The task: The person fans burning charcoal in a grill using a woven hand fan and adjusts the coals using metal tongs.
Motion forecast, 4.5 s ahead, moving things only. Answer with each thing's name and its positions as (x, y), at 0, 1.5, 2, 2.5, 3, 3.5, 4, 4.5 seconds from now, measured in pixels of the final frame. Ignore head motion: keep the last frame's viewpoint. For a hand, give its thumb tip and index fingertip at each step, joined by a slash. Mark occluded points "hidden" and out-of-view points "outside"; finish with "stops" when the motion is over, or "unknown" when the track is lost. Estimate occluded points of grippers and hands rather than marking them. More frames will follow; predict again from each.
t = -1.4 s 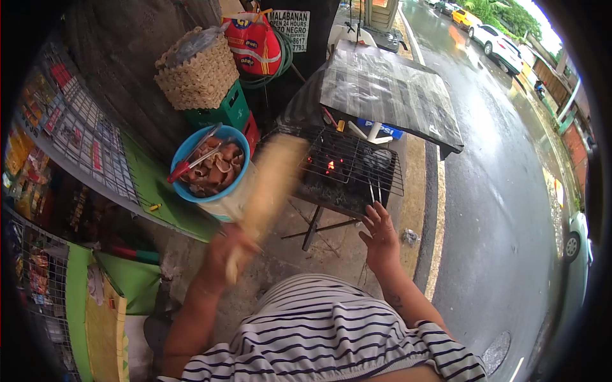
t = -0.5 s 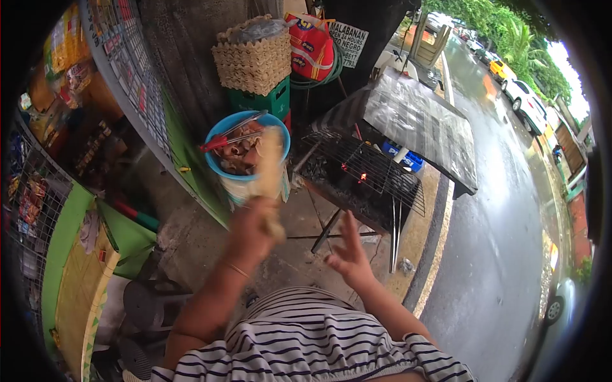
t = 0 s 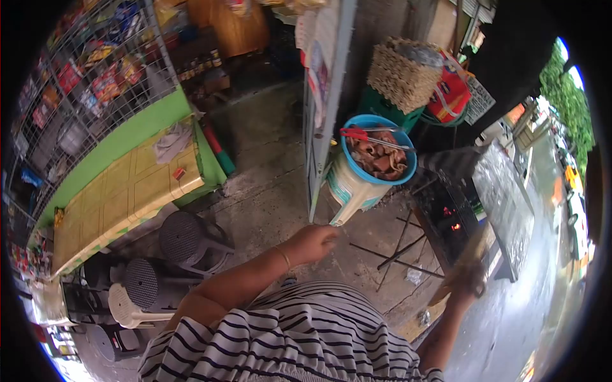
woven hand fan: (469, 263) (425, 199) (402, 160) (427, 171) (435, 150) (432, 157) (429, 164) (398, 179)
small matchbox: (179, 174) hidden hidden (255, 99) (275, 58) (285, 35) (280, 54) hidden
left hand: (335, 248)/(340, 238) (227, 137)/(224, 133) (235, 144)/(234, 144) (259, 105)/(257, 102) (280, 63)/(274, 59) (290, 38)/(287, 38) (294, 53)/(293, 55) (280, 184)/(279, 186)
right hand: (467, 266)/(475, 258) (447, 208)/(457, 204) (421, 149)/(432, 146) (443, 155)/(454, 157) (461, 113)/(471, 117) (470, 110)/(482, 119) (460, 130)/(470, 135) (441, 206)/(450, 197)

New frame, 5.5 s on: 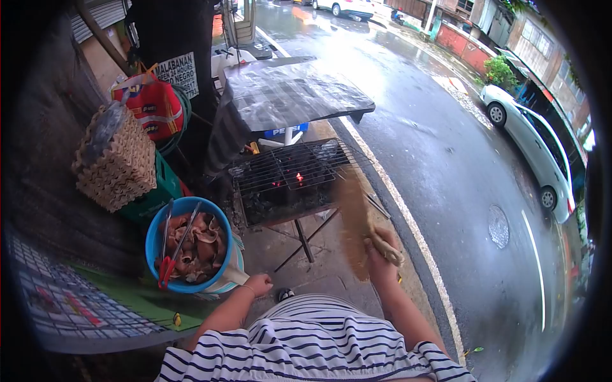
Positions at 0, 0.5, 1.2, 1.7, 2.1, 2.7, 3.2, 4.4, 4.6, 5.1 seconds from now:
woven hand fan: (355, 224) (332, 278) (366, 224) (271, 323) (306, 267) (290, 280) (321, 240) (396, 224) (394, 236) (391, 239)
red-handled metal tongs: (175, 244) (175, 244) (175, 244) (175, 244) (175, 244) (175, 244) (174, 243) (260, 223) (260, 215) (262, 220)
left hand: (271, 287)/(268, 282) (260, 303)/(256, 301) (274, 332)/(268, 330) (259, 321)/(255, 317) (249, 327)/(246, 323) (183, 251)/(169, 243) (177, 265)/(168, 259) (264, 250)/(249, 247) (263, 237)/(250, 233) (263, 250)/(252, 244)
right hand: (356, 253)/(361, 238) (368, 265)/(364, 248) (375, 258)/(373, 242) (344, 295)/(343, 282) (345, 278)/(346, 267) (347, 271)/(346, 262) (362, 276)/(362, 263) (416, 236)/(419, 228) (414, 247)/(417, 240) (408, 248)/(412, 240)

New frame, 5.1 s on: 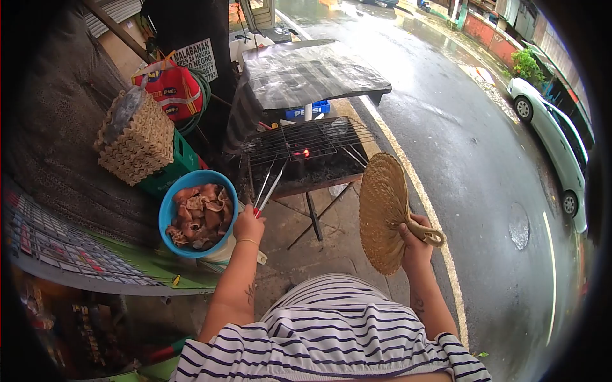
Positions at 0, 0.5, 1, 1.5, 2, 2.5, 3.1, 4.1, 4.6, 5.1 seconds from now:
woven hand fan: (384, 214) (374, 211) (379, 211) (379, 213) (379, 188) (381, 214) (381, 215) (376, 214) (374, 210) (370, 203)
red-handled metal tongs: (265, 191) (267, 193) (279, 202) (285, 195) (271, 192) (251, 189) (263, 184) (275, 201) (280, 204) (286, 206)
left hand: (263, 219)/(252, 213) (265, 220)/(254, 213) (274, 232)/(261, 226) (285, 227)/(274, 227) (271, 225)/(260, 224) (251, 209)/(242, 207) (262, 208)/(252, 205) (268, 233)/(257, 225) unknown
right hand: (402, 225)/(408, 217) (392, 221)/(398, 213) (394, 222)/(401, 214) (393, 223)/(401, 214) (393, 211)/(402, 201) (394, 227)/(403, 219) (394, 226)/(404, 218) (399, 224)/(407, 215) unknown

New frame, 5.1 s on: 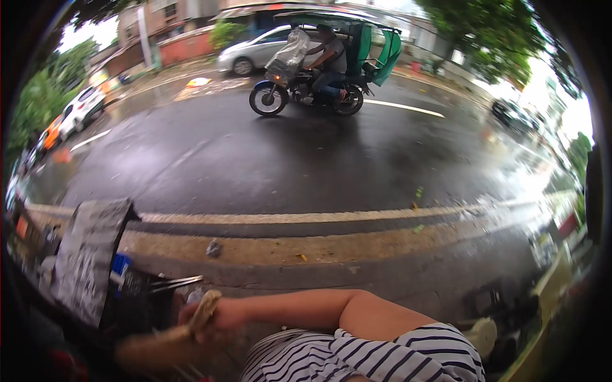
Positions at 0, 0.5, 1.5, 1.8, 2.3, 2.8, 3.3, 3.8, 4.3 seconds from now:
woven hand fan: (161, 350) (147, 250) (164, 307) (166, 307) (166, 303) (168, 310) (167, 310) (152, 303) (159, 309)
red-handled metal tongs: (176, 371) (180, 368) (173, 370) (169, 366) (174, 371) (155, 369) (150, 370) outside (150, 376)
left hand: (206, 377)/(204, 380) (207, 381)/outside outside outside outside (170, 378)/(176, 380) outside outside outside
right hand: (203, 341)/(185, 326) (164, 255)/(167, 242) (175, 302)/(177, 289) (177, 302)/(178, 286) (180, 297)/(180, 284) (178, 305)/(181, 290) (179, 307)/(181, 292) (166, 304)/(167, 288) (173, 307)/(174, 290)

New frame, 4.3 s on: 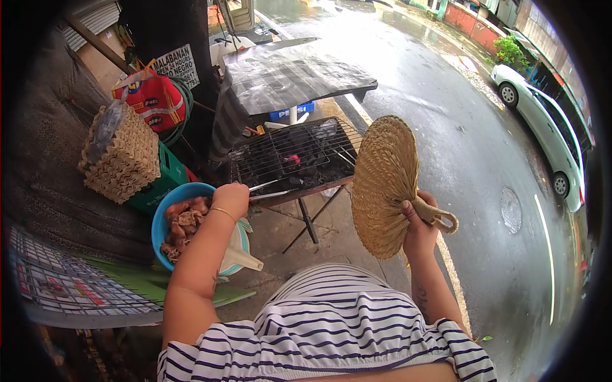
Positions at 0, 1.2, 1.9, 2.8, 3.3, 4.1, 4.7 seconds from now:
woven hand fan: (385, 186) (329, 208) (398, 182) (313, 206) (346, 163) (280, 221) (359, 198)
red-handled metal tongs: (260, 193) hidden (258, 214) (253, 210) (178, 233) (184, 247) (184, 247)
left hand: (242, 203)/(240, 197) (266, 216)/(256, 207) (261, 248)/(247, 243) (260, 234)/(247, 229) (199, 258)/(186, 265) (231, 239)/(217, 228) (289, 298)/(279, 297)
right hand: (405, 202)/(414, 193) (390, 223)/(391, 202) (411, 204)/(420, 194) (367, 245)/(367, 225) (369, 177)/(373, 167) (335, 198)/(334, 176) (392, 184)/(386, 167)

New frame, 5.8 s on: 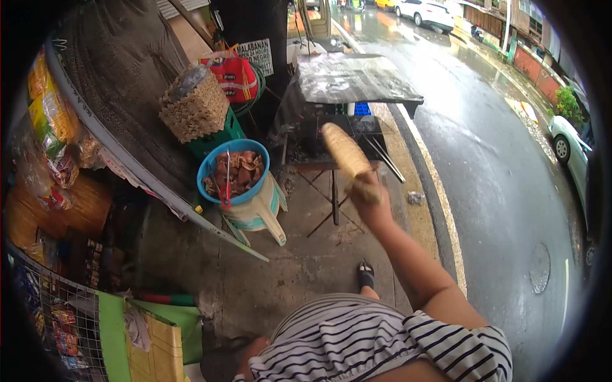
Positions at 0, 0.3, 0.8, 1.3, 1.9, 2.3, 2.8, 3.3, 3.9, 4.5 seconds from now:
woven hand fan: (346, 155) (354, 173) (309, 219) (328, 156) (334, 161) (278, 205) (339, 162) (341, 162) (343, 159) (338, 165)
left hand: (269, 340)/(267, 341) (268, 349)/(266, 350) (284, 298)/(282, 299) (290, 265)/(286, 267) (258, 247)/(255, 246) (256, 253)/(254, 252) (255, 247)/(253, 246) (253, 245)/(251, 245) (251, 247)/(249, 246) (256, 246)/(255, 243)
right hand: (347, 195)/(351, 182) (345, 193)/(345, 184) (357, 204)/(349, 189) (364, 185)/(363, 168) (342, 185)/(349, 179) (317, 192)/(320, 189) (344, 178)/(347, 177) (357, 172)/(358, 169) (344, 178)/(347, 173) (342, 183)/(348, 173)

